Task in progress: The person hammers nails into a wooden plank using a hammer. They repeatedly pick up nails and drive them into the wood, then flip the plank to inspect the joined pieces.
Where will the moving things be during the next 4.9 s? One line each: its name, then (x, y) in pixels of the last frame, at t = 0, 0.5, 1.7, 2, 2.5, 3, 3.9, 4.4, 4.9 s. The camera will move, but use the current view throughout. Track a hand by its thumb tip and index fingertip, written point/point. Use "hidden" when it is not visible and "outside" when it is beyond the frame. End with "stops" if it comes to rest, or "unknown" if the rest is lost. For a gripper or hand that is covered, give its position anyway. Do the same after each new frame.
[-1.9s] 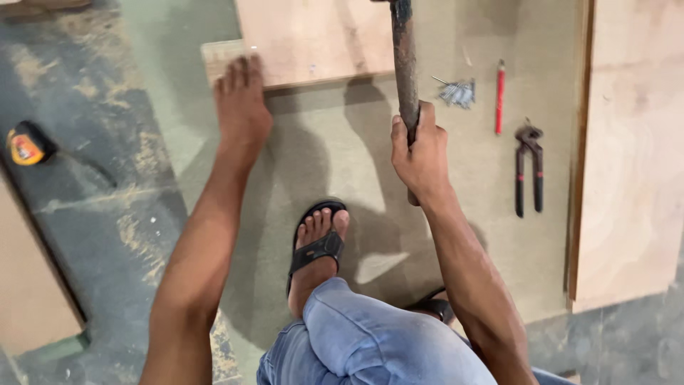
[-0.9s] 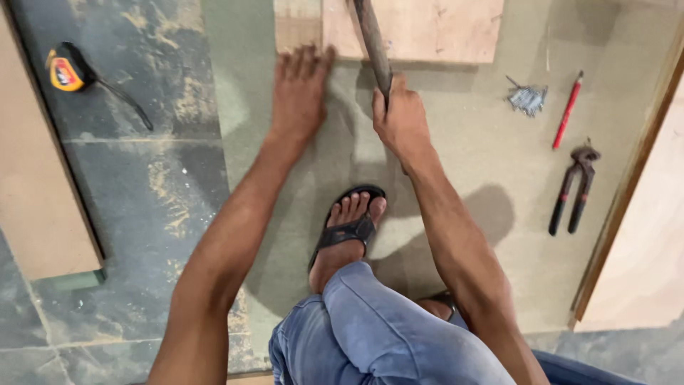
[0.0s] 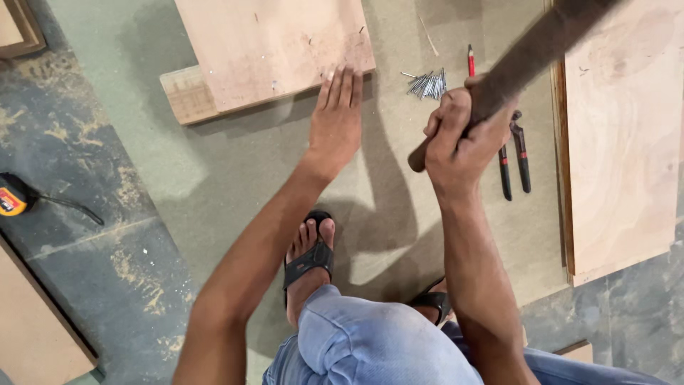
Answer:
wooden-handled hammer: (524, 64) (542, 73) (483, 77) (425, 58) (510, 68) (398, 73) (414, 73) (370, 77) (382, 73)
plywood plank with attached wooden block: (273, 51) (282, 53) (279, 44) (275, 44) (277, 46) (285, 46) (293, 50) (284, 56) (284, 57)
left hand: (342, 112)/(351, 71) (345, 124)/(348, 105) (347, 121)/(350, 101) (349, 119)/(353, 101) (349, 119)/(350, 102) (348, 122)/(355, 99) (310, 133)/(310, 115) (311, 129)/(309, 113) (316, 123)/(311, 119)
right hand: (444, 105)/(453, 99) (438, 100)/(447, 94) (413, 115)/(420, 116) (409, 120)/(423, 111) (419, 125)/(430, 120) (395, 116)/(407, 109) (384, 118)/(394, 107) (373, 117)/(388, 100) (372, 120)/(384, 112)

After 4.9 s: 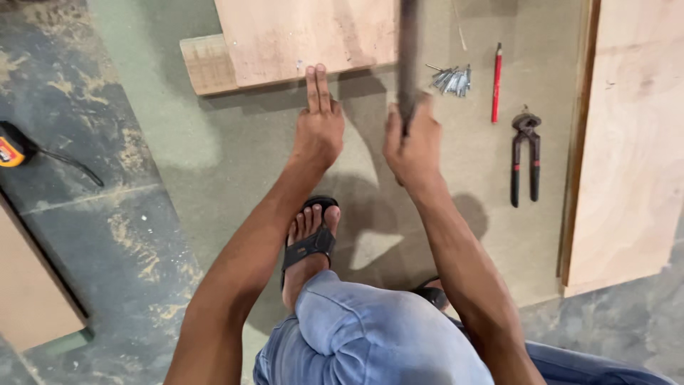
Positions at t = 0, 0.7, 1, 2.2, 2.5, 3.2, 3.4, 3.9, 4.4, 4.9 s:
wooden-handled hammer: (408, 64) (392, 78) (568, 104) (439, 63) (377, 91) (539, 102) (387, 80) (405, 74) (345, 87) (373, 49)
plywood plank with attached wooden block: (305, 38) (305, 38) (307, 34) (302, 29) (309, 21) (310, 34) (304, 32) (302, 28) (311, 5) (319, 14)
left hand: (331, 111)/(327, 106) (323, 112)/(322, 93) (321, 106)/(323, 91) (318, 103)/(320, 82) (318, 106)/(321, 83) (316, 103)/(323, 83) (314, 103)/(321, 81) (315, 113)/(319, 86) (284, 116)/(277, 95) (275, 108)/(273, 94)
right hand: (393, 112)/(406, 105) (388, 111)/(401, 104) (469, 139)/(474, 130) (413, 123)/(424, 118) (383, 127)/(399, 113) (416, 143)/(421, 139) (388, 118)/(402, 112) (393, 111)/(404, 106) (358, 128)/(373, 115) (376, 105)/(385, 101)

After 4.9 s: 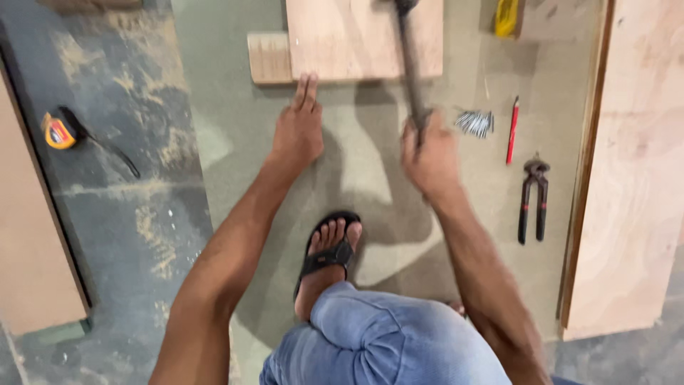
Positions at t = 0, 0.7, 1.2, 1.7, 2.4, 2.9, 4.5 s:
wooden-handled hammer: (411, 73) (376, 109) (375, 99) (457, 107) (453, 103) (415, 117) (403, 149)
plywood plank with attached wooden block: (359, 40) (358, 45) (357, 56) (356, 59) (356, 64) (353, 69) (385, 52)
left hand: (306, 117)/(305, 104) (309, 129)/(308, 107) (307, 124)/(309, 101) (311, 123)/(311, 106) (307, 122)/(309, 109) (312, 122)/(312, 101) (403, 82)/(390, 48)
right hand: (407, 121)/(415, 119) (381, 136)/(397, 127) (377, 139)/(391, 133) (390, 145)/(401, 138) (424, 134)/(433, 131) (408, 147)/(419, 144) (395, 158)/(416, 151)

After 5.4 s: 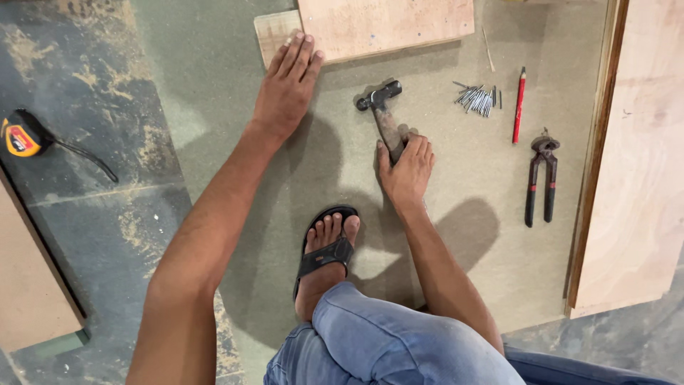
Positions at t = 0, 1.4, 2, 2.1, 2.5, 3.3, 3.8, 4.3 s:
wooden-handled hammer: (390, 134) (370, 74) (369, 52) (349, 61) (366, 96) (392, 139) stops
plywood plank with attached wooden block: (376, 27) (376, 27) (376, 27) (376, 27) (376, 27) (376, 27) outside outside
left hand: (307, 77)/(317, 52) (305, 96)/(303, 60) (307, 100)/(304, 61) (307, 101)/(304, 62) (300, 99)/(297, 60) (301, 101)/(277, 67) (301, 89)/(278, 55) (245, 50)/(223, 19)
right hand: (382, 146)/(407, 133) (361, 106)/(375, 70) (365, 71)/(387, 35) (352, 71)/(363, 31) (363, 106)/(382, 66) (352, 50)/(357, 23) outside outside

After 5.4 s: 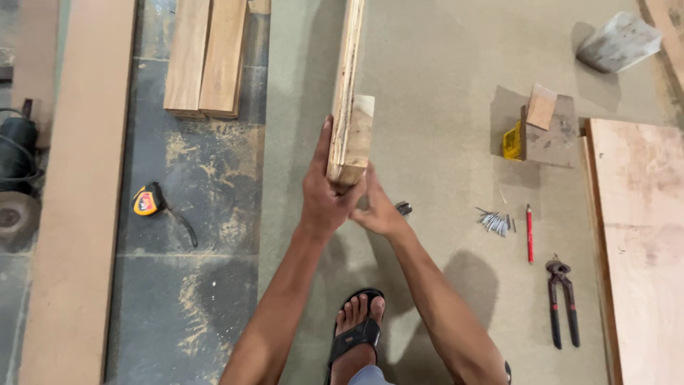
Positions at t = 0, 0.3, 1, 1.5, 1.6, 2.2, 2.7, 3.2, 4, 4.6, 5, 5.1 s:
plywood plank with attached wooden block: (349, 91) (381, 75) (448, 65) (380, 108) (379, 113) (387, 101) (382, 104) (379, 101) (362, 84) (369, 89) (375, 100) (377, 106)
left hand: (366, 174)/(326, 123) (412, 153)/(362, 96) (471, 103)/(417, 25) (412, 168)/(367, 112) (413, 167)/(369, 107) (407, 148)/(391, 78) (398, 147)/(409, 103) (390, 146)/(400, 116) (367, 155)/(371, 137) (366, 154)/(351, 112) (376, 157)/(361, 141) (371, 159)/(364, 152)
right hand: (341, 200)/(353, 154) (355, 180)/(369, 142) (378, 165)/(394, 131) (360, 182)/(371, 146) (361, 180)/(369, 148) (382, 155)/(379, 143) (370, 170)/(364, 166) (362, 194)/(357, 173) (370, 92)/(369, 104) (372, 128)/(368, 95) (376, 127)/(371, 101) (376, 130)/(370, 103)

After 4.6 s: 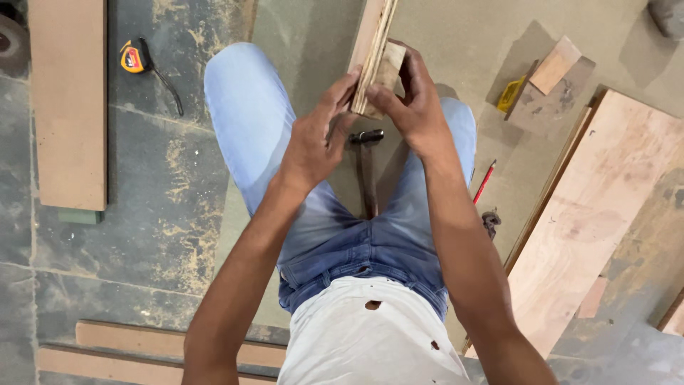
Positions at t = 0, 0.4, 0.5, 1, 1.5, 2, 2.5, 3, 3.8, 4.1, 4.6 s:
plywood plank with attached wooden block: (374, 53) (372, 70) (371, 78) (387, 55) outside outside outside (420, 4) (404, 2) outside (390, 11)
left hand: (352, 115)/(348, 70) (358, 127)/(346, 109) (351, 128)/(344, 122) (346, 149)/(347, 132) (327, 136)/(320, 141) (270, 281)/(305, 235) (236, 304)/(262, 247) (296, 266)/(313, 213) (367, 70)/(371, 25) (368, 76)/(372, 31) (356, 140)/(369, 102)
right hand: (368, 89)/(383, 41) (369, 94)/(383, 51) (368, 98)/(381, 55) (371, 109)/(383, 71) (378, 113)/(398, 70) (382, 118)/(401, 71) (381, 121)/(398, 73) (380, 120)/(397, 70) (378, 96)/(393, 56) (385, 107)/(395, 64) (370, 140)/(385, 90)

